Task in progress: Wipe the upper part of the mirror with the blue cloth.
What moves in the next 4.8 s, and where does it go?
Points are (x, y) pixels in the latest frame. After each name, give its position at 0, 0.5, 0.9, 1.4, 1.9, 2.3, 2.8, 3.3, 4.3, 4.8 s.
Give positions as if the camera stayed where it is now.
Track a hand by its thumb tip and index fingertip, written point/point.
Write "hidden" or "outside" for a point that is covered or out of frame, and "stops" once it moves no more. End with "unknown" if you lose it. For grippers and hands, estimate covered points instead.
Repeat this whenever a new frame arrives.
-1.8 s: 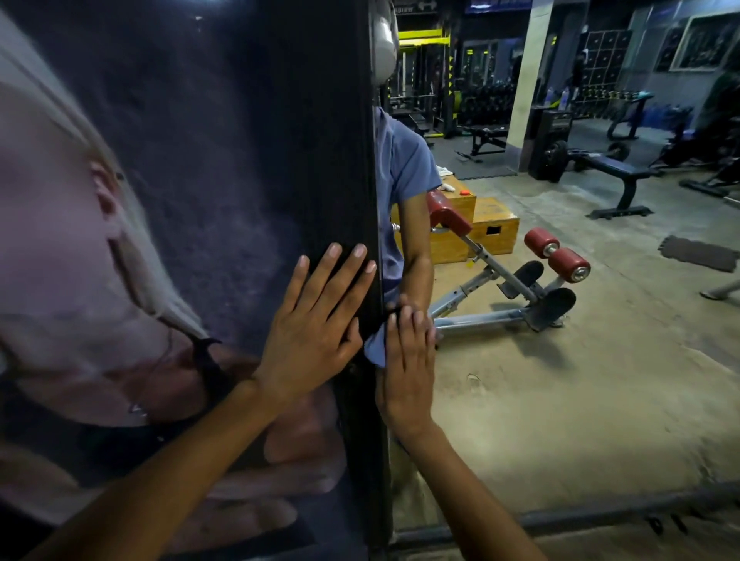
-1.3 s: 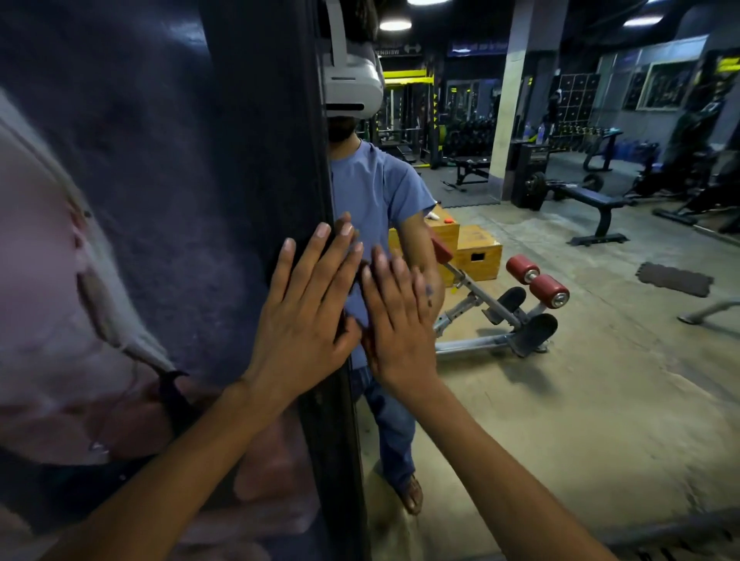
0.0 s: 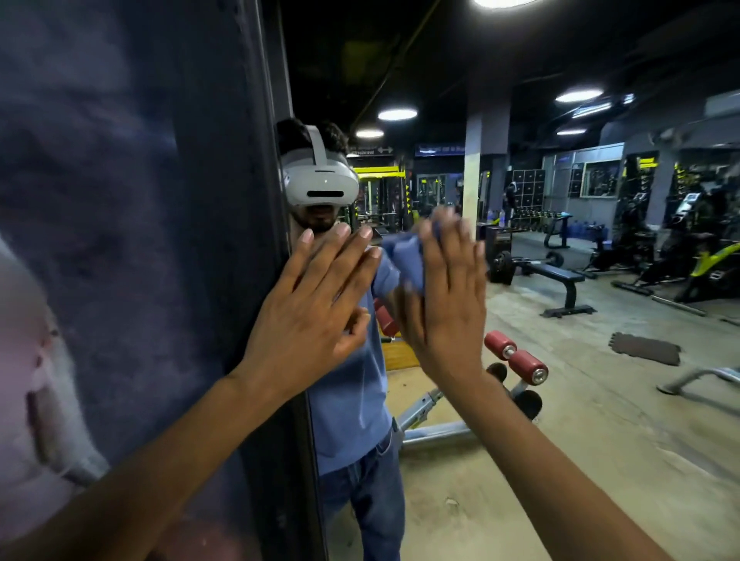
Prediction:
blue cloth: (408, 259) (399, 324) (373, 404) (406, 417) (474, 366) (508, 297) (509, 233) (498, 174) (519, 140) (559, 96)
left hand: (359, 297)/(363, 238) (361, 319)/(369, 267) (353, 363)/(370, 317) (353, 379)/(374, 335) (360, 378)/(381, 336) (385, 333)/(405, 280) (420, 315)/(417, 255) (421, 273)/(422, 229) (465, 211)/(469, 150) (477, 200)/(489, 130)
right hand: (411, 276)/(437, 228) (405, 333)/(422, 286) (377, 408)/(397, 369) (401, 427)/(435, 400) (461, 379)/(502, 370) (500, 311)/(540, 295) (506, 249)/(544, 217) (494, 195)/(537, 149) (527, 155)/(556, 96) (563, 112)/(603, 55)

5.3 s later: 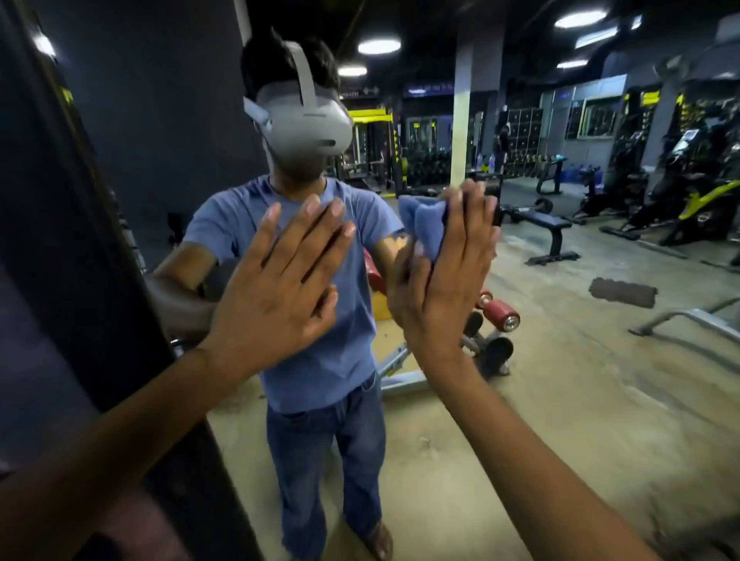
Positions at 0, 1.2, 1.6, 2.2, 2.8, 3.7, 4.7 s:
blue cloth: (429, 227) (442, 368) (424, 313) (485, 141) (474, 110) (497, 221) (567, 337)
left hand: (327, 274)/(336, 213) (349, 299)/(375, 239) (378, 257)/(393, 188) (393, 194)/(394, 123) (435, 157)/(439, 74) (453, 217)/(466, 147) (445, 302)/(475, 249)
right hand: (425, 239)/(464, 195) (434, 372)/(473, 354) (423, 325)/(451, 284) (483, 161)/(527, 105) (475, 129)/(509, 49) (498, 233)/(534, 179) (558, 341)/(596, 335)

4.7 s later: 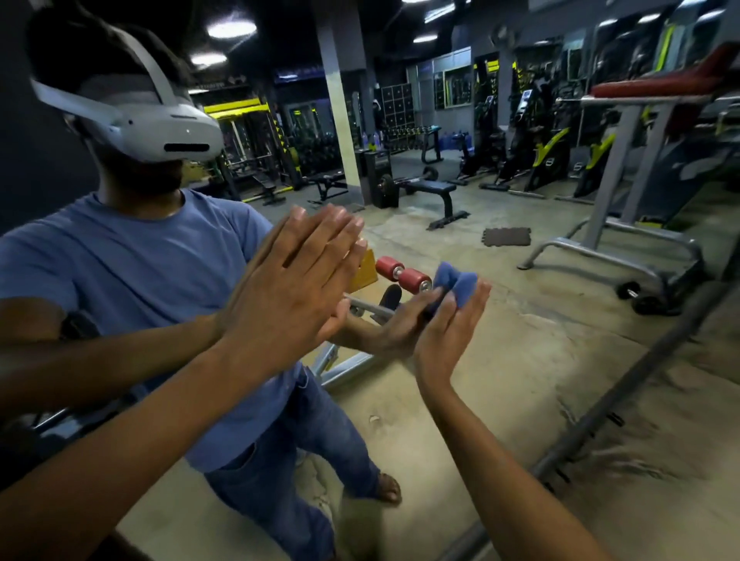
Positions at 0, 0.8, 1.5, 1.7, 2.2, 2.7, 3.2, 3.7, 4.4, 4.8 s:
blue cloth: (460, 287) (434, 117) outside (484, 71) (479, 221) (485, 279) (517, 220) (478, 171) (517, 36) outside
left hand: (338, 283)/(353, 222) (356, 121)/(355, 41) (398, 103)/(399, 14) (413, 127)/(412, 52) (425, 213)/(432, 157) (427, 262)/(438, 213) (429, 230)/(453, 169) (453, 169)/(467, 102) (461, 123)/(460, 50) (456, 124)/(459, 54)
right hand: (453, 292)/(483, 279) (434, 129)/(462, 75) (444, 6)/outside (490, 84)/(510, 34) (479, 228)/(498, 191) (484, 282)/(504, 257) (512, 224)/(534, 215) (478, 184)/(503, 148) (521, 49)/(545, 5) (535, 4)/outside

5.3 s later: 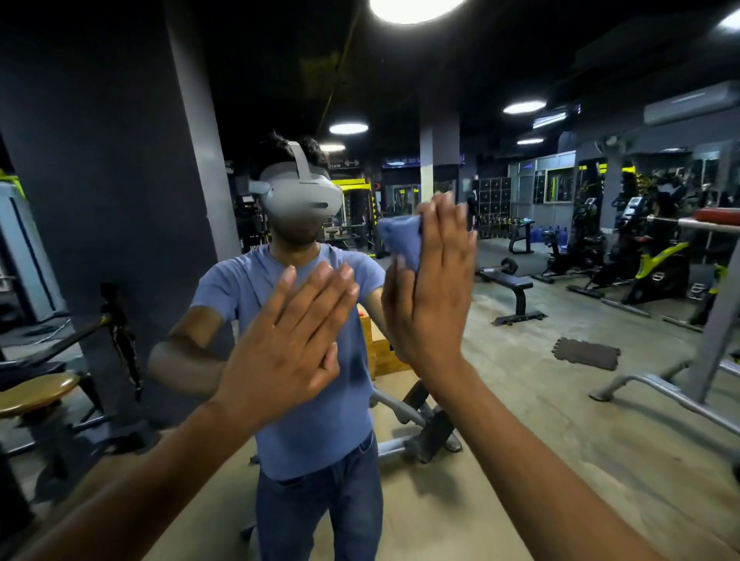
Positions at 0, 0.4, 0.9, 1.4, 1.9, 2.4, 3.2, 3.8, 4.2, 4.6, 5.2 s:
blue cloth: (405, 239) (428, 334) (447, 404) (459, 458) (463, 363) (438, 337) (448, 255) (551, 139) (512, 314) (480, 385) (526, 429)
left hand: (329, 329)/(342, 276) (340, 379)/(350, 330) (345, 412)/(361, 367) (344, 441)/(367, 398) (374, 371)/(396, 326) (396, 302)/(408, 251) (413, 262)/(416, 205) (437, 241)/(445, 178) (450, 306)/(464, 254) (449, 340)/(463, 294) (446, 396)/(467, 353)
right hand: (409, 253)/(440, 208) (428, 348)/(458, 310) (440, 410)/(478, 392) (444, 458)/(489, 454) (457, 373)/(494, 348) (446, 345)/(466, 302) (456, 264)/(476, 212) (554, 152)/(591, 102) (516, 321)/(531, 278) (483, 391)/(504, 348) (517, 431)/(559, 414)

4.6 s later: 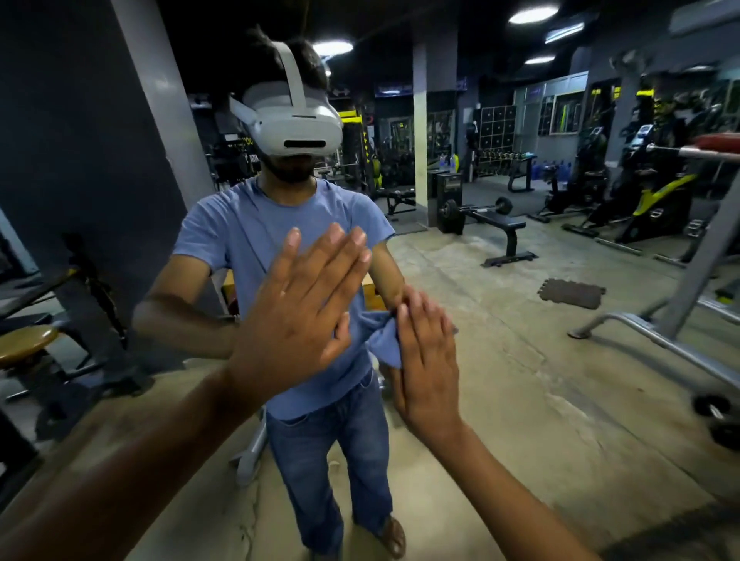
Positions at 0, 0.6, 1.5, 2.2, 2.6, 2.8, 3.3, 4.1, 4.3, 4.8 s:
blue cloth: (386, 341) (441, 384) (520, 267) (514, 210) (485, 152) (517, 44) (476, 190) (547, 268) (477, 359) (512, 390)
left hand: (338, 294)/(349, 240) (342, 354)/(363, 308) (362, 234)/(384, 166) (407, 170)/(423, 89) (401, 174)/(417, 92) (401, 173)/(415, 91) (420, 217)/(441, 146) (436, 304)/(453, 253) (438, 322)/(456, 275) (439, 324)/(450, 277)
right hand: (393, 346)/(411, 301) (431, 385)/(476, 368) (507, 278)/(547, 264) (516, 223)/(548, 177) (491, 165)/(518, 99) (519, 64)/outside (485, 200)/(508, 139) (540, 280)/(586, 245) (475, 363)/(503, 331) (503, 396)/(543, 375)

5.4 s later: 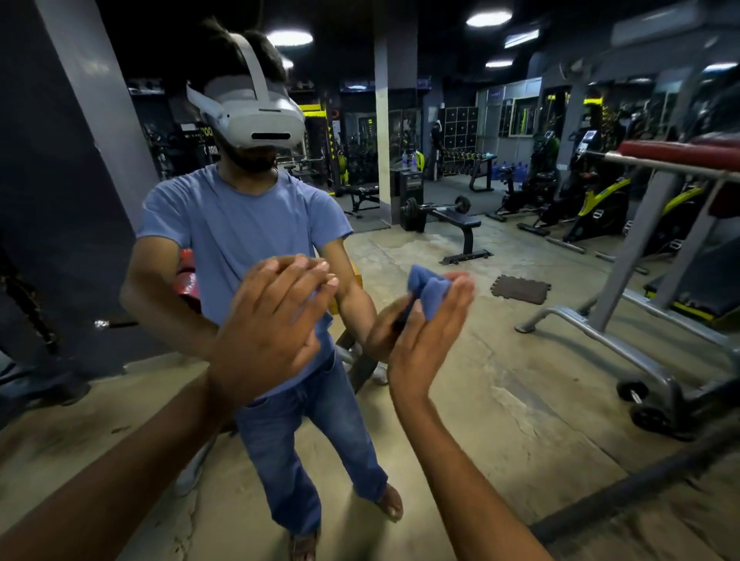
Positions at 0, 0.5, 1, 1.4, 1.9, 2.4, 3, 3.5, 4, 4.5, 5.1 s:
blue cloth: (432, 294) (404, 241) (438, 175) (450, 115) (487, 73) (513, 174) (470, 278) (480, 349) (508, 322) (511, 244) (561, 105)
left hand: (309, 311)/(323, 265) (363, 198)/(370, 141) (378, 161)/(390, 96) (410, 122)/(403, 32) (414, 124)/(404, 30) (410, 219)/(422, 161) (416, 280)/(435, 246) (416, 316)/(439, 288) (441, 287)/(459, 258) (473, 188)/(504, 124) (502, 174)/(508, 97)
right hand: (422, 302)/(460, 282) (410, 247)/(433, 200) (442, 181)/(467, 122) (453, 125)/(484, 55) (493, 89)/(519, 23) (520, 181)/(540, 138) (472, 283)/(497, 253) (474, 354)/(507, 339) (501, 325)/(527, 311) (515, 249)/(538, 218) (566, 118)/(599, 79)

